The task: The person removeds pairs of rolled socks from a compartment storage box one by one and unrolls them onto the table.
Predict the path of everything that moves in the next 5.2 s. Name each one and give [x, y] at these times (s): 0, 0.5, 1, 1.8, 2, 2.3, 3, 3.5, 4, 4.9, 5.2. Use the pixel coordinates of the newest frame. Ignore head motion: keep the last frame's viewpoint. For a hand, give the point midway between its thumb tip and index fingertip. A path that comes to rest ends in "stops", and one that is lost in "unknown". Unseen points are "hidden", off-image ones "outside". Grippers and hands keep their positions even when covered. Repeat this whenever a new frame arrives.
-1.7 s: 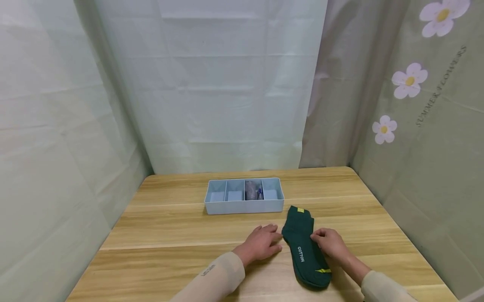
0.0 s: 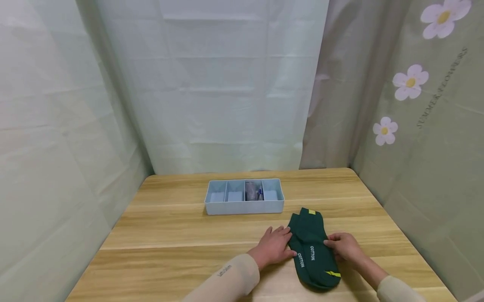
dark green sock with yellow marks: [317, 248] [327, 250] [342, 252] [339, 250] [338, 249] [338, 249] [338, 248] [336, 230] stops
left hand: [286, 246] [287, 246] [288, 246] [292, 252] [292, 252] [292, 252] [293, 252] [292, 245] [280, 228] [251, 195] [248, 187]
right hand: [318, 243] [331, 246] [343, 246] [321, 258] [322, 259] [321, 260] [321, 261] [314, 244] [299, 220] [283, 196] [277, 194]

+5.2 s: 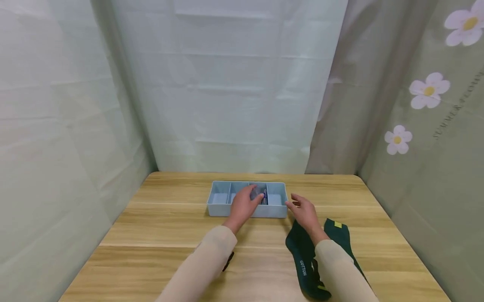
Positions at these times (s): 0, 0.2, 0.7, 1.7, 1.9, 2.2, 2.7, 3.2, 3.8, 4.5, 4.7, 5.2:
left hand: [252, 190] [252, 187] [252, 186] [254, 189] [254, 189] [255, 189] [254, 189] [255, 197] [255, 200] [254, 195] [259, 194] [254, 189]

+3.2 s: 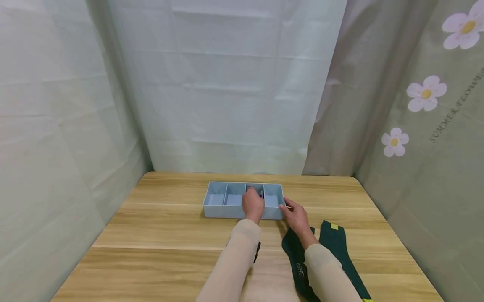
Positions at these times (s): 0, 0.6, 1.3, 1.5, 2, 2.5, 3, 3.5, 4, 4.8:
pair of gray socks with blue marks: [259, 192] [259, 192] [257, 190] [258, 191] [258, 189] [259, 190] [256, 184] [251, 179] [248, 189] [251, 234]
left hand: [251, 198] [252, 201] [251, 196] [255, 196] [250, 190] [252, 192] [247, 186] [241, 180] [238, 190] [239, 234]
right hand: [274, 201] [274, 201] [274, 201] [274, 202] [275, 201] [275, 202] [275, 202] [275, 202] [277, 202] [287, 210]

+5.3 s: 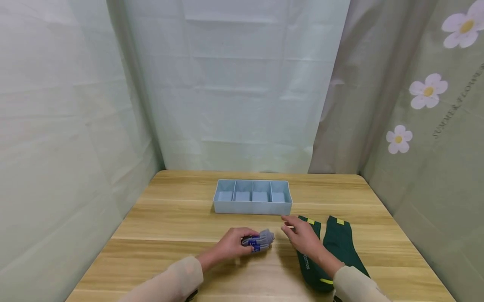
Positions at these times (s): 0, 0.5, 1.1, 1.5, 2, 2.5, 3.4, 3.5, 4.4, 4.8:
pair of gray socks with blue marks: [259, 241] [259, 247] [256, 252] [256, 250] [255, 251] [255, 250] [254, 249] [254, 248] [251, 245] [250, 244]
left hand: [249, 244] [250, 247] [247, 243] [245, 242] [244, 243] [242, 240] [239, 240] [238, 239] [234, 234] [229, 231]
right hand: [273, 222] [261, 242] [253, 262] [249, 267] [246, 270] stops

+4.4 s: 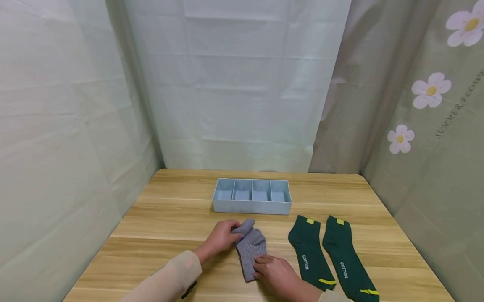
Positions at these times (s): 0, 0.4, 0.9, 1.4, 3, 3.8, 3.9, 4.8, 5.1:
left hand: [233, 234] [228, 231] [229, 229] [224, 229] [211, 222] [206, 220] [209, 218] [211, 229] [210, 230]

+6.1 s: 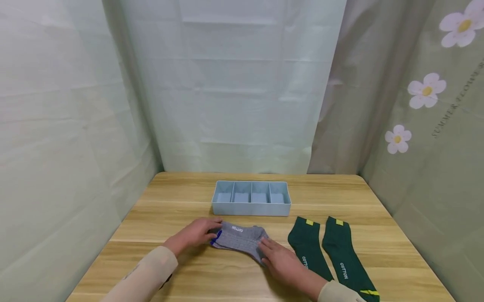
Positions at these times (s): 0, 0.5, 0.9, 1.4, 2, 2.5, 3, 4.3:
left hand: [210, 231] [206, 238] [204, 242] [206, 246] [207, 248] [209, 256] [212, 262] [231, 235]
right hand: [252, 255] [255, 257] [258, 254] [259, 248] [256, 255] [259, 248] [261, 244] [248, 244]

